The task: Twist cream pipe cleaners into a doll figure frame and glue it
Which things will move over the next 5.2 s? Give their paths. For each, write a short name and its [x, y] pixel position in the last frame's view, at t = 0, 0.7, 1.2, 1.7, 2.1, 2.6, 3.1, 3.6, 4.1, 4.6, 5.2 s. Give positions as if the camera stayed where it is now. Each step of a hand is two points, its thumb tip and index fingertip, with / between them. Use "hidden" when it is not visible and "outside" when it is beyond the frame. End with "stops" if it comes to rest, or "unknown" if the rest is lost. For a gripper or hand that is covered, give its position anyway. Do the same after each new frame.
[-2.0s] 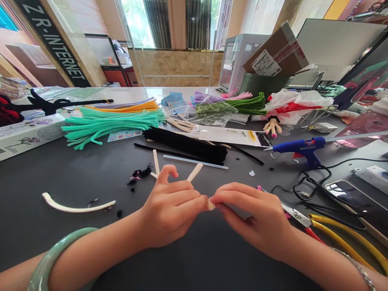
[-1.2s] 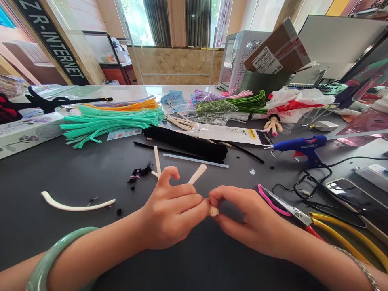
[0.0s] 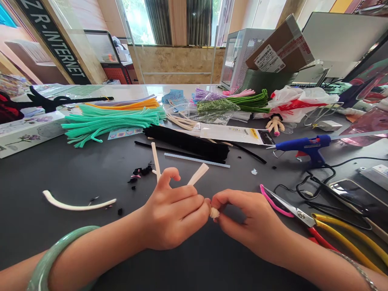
cream pipe cleaner doll frame: [193, 180] [193, 180] [194, 176] [201, 167] [212, 170] [205, 175] [204, 172] [199, 169] [205, 169] [208, 171] [213, 168]
left hand: [204, 206]/[205, 214] [206, 203]/[204, 209] [196, 187]/[200, 195] [201, 185]/[214, 188] [189, 174]/[193, 169] [187, 176]/[192, 171] [190, 182]/[194, 178] [212, 181]/[210, 186] [215, 185]/[214, 188] [213, 192]/[213, 198] [219, 193]/[216, 193]
right hand: [223, 214]/[215, 219] [215, 208]/[216, 214] [216, 204]/[227, 205] [211, 198]/[212, 200] [213, 197]/[214, 198] [212, 196]/[213, 201] [212, 196]/[214, 200] [210, 198]/[209, 200] [223, 186]/[214, 175] [222, 185]/[216, 188] [221, 185]/[218, 195]

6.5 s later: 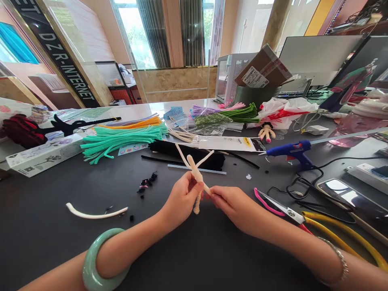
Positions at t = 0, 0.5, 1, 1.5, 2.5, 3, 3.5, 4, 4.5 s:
cream pipe cleaner doll frame: [197, 175] [195, 181] [184, 177] [180, 176] [178, 176] [185, 178] [203, 192] [210, 194] [211, 195]
single cream pipe cleaner: hidden hidden hidden hidden hidden hidden [242, 211] [284, 216] [275, 212]
left hand: [206, 182]/[202, 185] [208, 191]/[199, 190] [195, 185]/[191, 188] [190, 183]/[191, 184] [188, 185]/[186, 186] [191, 195]/[193, 189] [204, 207]/[207, 209] [212, 206]/[210, 211] [217, 209]/[206, 214]
right hand: [212, 199]/[216, 209] [210, 201]/[208, 214] [227, 174]/[228, 179] [187, 136]/[187, 132] unknown

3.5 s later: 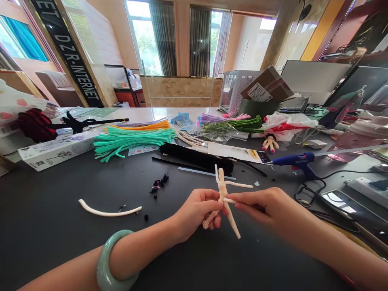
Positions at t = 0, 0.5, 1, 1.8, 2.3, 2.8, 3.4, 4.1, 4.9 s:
cream pipe cleaner doll frame: [223, 192] [228, 195] [230, 196] [233, 194] [233, 197] [233, 198] [231, 207] [233, 223] [230, 200]
single cream pipe cleaner: [262, 211] [301, 217] [294, 212] [293, 211] [295, 214] [293, 211] [293, 212] [290, 210] [294, 211]
left hand: [225, 206]/[227, 209] [233, 205]/[230, 211] [238, 209]/[227, 213] [233, 205]/[230, 205] [240, 207]/[230, 208] [239, 207]/[233, 207] [239, 218]/[233, 219] [234, 239]/[233, 234] [238, 209]/[228, 209]
right hand: [235, 205]/[230, 216] [234, 205]/[234, 210] [238, 203]/[243, 221] [236, 204]/[232, 212] [236, 209]/[233, 217] [236, 207]/[233, 218] [234, 212]/[231, 218] [229, 228]/[230, 234] [232, 211]/[226, 216]

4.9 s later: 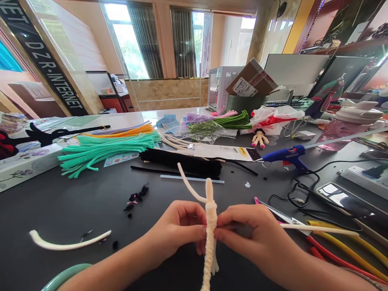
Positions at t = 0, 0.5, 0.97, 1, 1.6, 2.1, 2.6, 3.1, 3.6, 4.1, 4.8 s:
cream pipe cleaner doll frame: [211, 217] [216, 212] [218, 214] [218, 214] [216, 215] [213, 212] [209, 212] [209, 204] [210, 206] [207, 204] [210, 207]
single cream pipe cleaner: [287, 226] [288, 223] [290, 223] [290, 223] [288, 224] [287, 225] [291, 230] [294, 229] [291, 227] [290, 230] [295, 239]
left hand: [217, 232]/[208, 230] [219, 227]/[215, 231] [230, 234]/[218, 235] [230, 232]/[218, 235] [225, 229]/[217, 234] [222, 226]/[216, 238] [222, 224]/[213, 239] [216, 215]/[214, 225] [218, 219]/[204, 213] [220, 225]/[213, 226] [224, 247]/[215, 249]
right hand: [213, 232]/[207, 239] [221, 225]/[218, 238] [226, 225]/[225, 242] [226, 225]/[225, 241] [225, 226]/[225, 244] [222, 228]/[219, 243] [220, 221]/[218, 228] [221, 223]/[218, 230] [222, 220]/[213, 224] [212, 231]/[214, 228] [218, 252]/[224, 241]

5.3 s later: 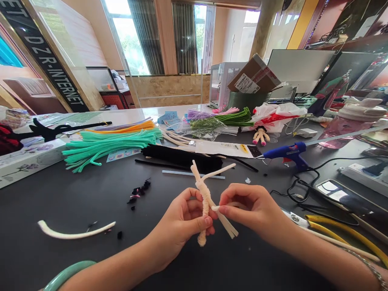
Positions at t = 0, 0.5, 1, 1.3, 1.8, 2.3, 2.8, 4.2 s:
cream pipe cleaner doll frame: [206, 196] [213, 200] [213, 201] [211, 200] [210, 203] [213, 203] [207, 209] [211, 206]
single cream pipe cleaner: [302, 229] [289, 215] [283, 220] [282, 213] [279, 210] [280, 210] [275, 212] [281, 214]
left hand: [220, 219]/[204, 206] [225, 224]/[207, 215] [226, 224]/[210, 218] [226, 222]/[211, 216] [229, 227]/[213, 224] [230, 229]/[220, 225] [223, 221]/[214, 222] [223, 214]/[213, 223]
right hand: [218, 211]/[223, 214] [221, 214]/[219, 222] [216, 220]/[222, 225] [222, 214]/[227, 222] [221, 215]/[224, 231] [222, 216]/[227, 230] [220, 223]/[223, 247] [221, 218]/[225, 227]

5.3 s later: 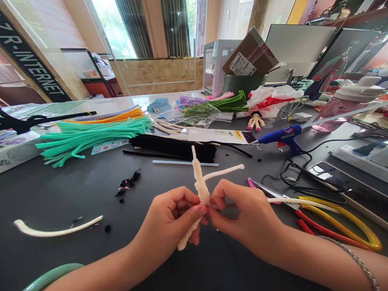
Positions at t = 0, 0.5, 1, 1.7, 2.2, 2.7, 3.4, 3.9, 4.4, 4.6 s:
cream pipe cleaner doll frame: [204, 195] [205, 194] [208, 197] [208, 205] [206, 195] [204, 192] [198, 192] [189, 183] [193, 183] [193, 188]
single cream pipe cleaner: [274, 200] [273, 199] [275, 196] [278, 199] [277, 197] [279, 199] [277, 198] [266, 219] [287, 219] [288, 219]
left hand: [214, 210]/[201, 214] [211, 211]/[205, 216] [206, 211]/[207, 221] [210, 217]/[209, 226] [213, 204]/[204, 213] [211, 202]/[199, 211] [206, 204]/[197, 212] [198, 193]/[188, 210] [201, 192]/[199, 206] [197, 193]/[182, 206]
right hand: [215, 208]/[226, 216] [216, 207]/[228, 215] [217, 207]/[228, 218] [212, 215]/[225, 221] [207, 211]/[217, 214] [215, 200]/[214, 208] [210, 196]/[209, 203] [204, 208]/[190, 211] [207, 196]/[197, 200] [205, 198]/[195, 205]

